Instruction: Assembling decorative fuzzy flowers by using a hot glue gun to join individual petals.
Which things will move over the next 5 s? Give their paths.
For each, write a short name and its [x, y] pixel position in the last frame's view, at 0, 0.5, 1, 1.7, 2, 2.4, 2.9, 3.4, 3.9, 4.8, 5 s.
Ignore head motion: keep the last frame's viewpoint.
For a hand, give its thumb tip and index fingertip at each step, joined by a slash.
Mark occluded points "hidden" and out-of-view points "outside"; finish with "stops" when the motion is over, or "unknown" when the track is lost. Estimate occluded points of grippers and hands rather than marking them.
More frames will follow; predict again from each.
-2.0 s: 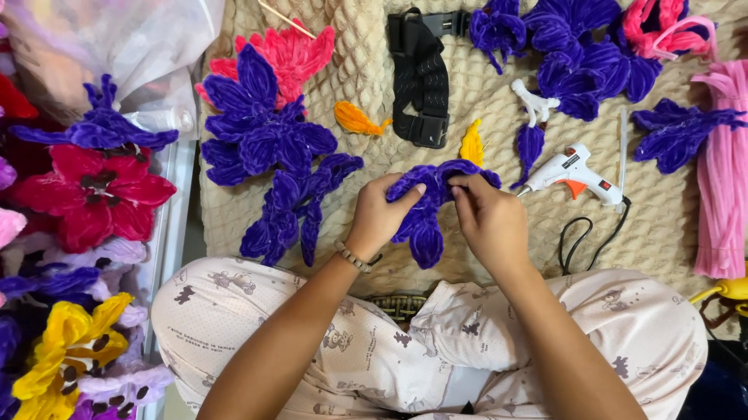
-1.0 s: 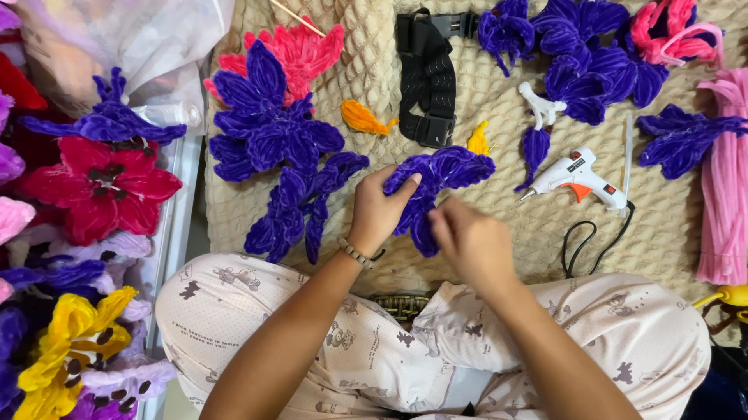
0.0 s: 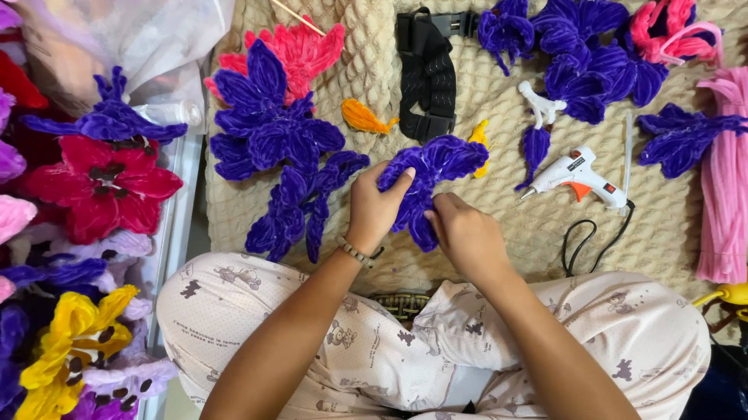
purple fuzzy flower: [429, 181] [427, 179] [434, 186] [435, 178] [444, 190] [444, 191] [441, 193] [445, 191] [453, 186] [434, 193] [430, 195]
left hand: [411, 171]/[411, 175] [412, 168]/[411, 174] [418, 173]/[419, 177] [416, 172]/[414, 177] [433, 179]/[427, 180] [435, 182]/[425, 171] [426, 169]/[424, 174] [430, 171]/[413, 155] [387, 150]/[391, 183] [425, 176]/[419, 163] [414, 172]/[414, 162]
right hand: [428, 214]/[437, 217] [514, 164]/[499, 184] [449, 188]/[440, 201] [481, 181]/[465, 183] [427, 189]/[427, 199] [428, 189]/[433, 216] [424, 181]/[421, 192] [429, 177]/[426, 191] [440, 178]/[435, 192] [453, 181]/[455, 178] [452, 183]/[451, 184]

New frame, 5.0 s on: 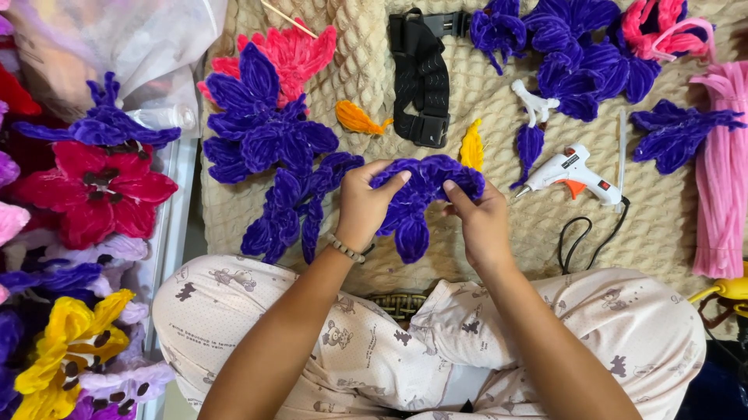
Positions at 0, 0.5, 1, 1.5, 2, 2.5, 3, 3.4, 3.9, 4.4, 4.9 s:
purple fuzzy flower: [425, 195] [443, 169] [434, 161] [441, 190] [447, 209] [439, 188] [441, 203] [438, 205] [439, 193] [435, 199] [435, 205]
left hand: [409, 172]/[409, 163] [398, 158]/[411, 148] [440, 192]/[414, 145] [434, 196]/[425, 157] [436, 210]/[438, 205] [432, 195]/[427, 194] [432, 213]/[432, 205] [435, 213]/[432, 206] [428, 204]/[422, 202] [428, 212]/[423, 204] [432, 209]/[420, 212]
right hand: [446, 183]/[446, 183] [475, 169]/[475, 170] [448, 183]/[453, 175] [469, 173]/[465, 157] [454, 177]/[450, 177] [480, 167]/[492, 157] [443, 190]/[450, 190] [445, 191]/[450, 186] [438, 188]/[447, 187] [432, 194]/[441, 195] [435, 190]/[453, 196]

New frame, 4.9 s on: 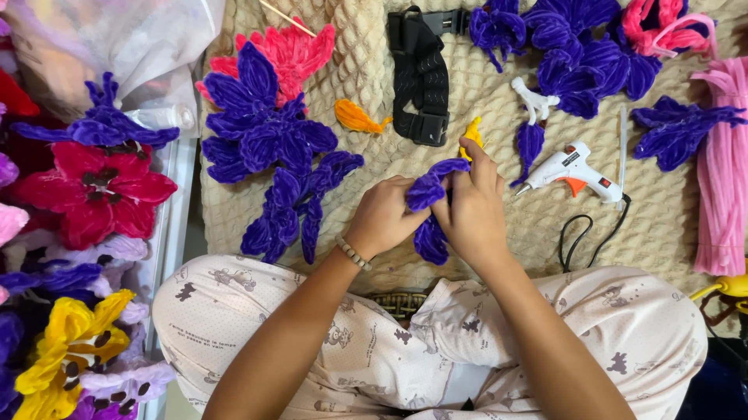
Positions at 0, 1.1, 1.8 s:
purple fuzzy flower: [434, 203] [410, 161] [447, 218]
left hand: [431, 207]/[419, 210] [401, 168]/[393, 196] [444, 221]/[445, 211]
right hand: [433, 188]/[452, 193] [385, 265]/[369, 273] [463, 190]/[460, 171]

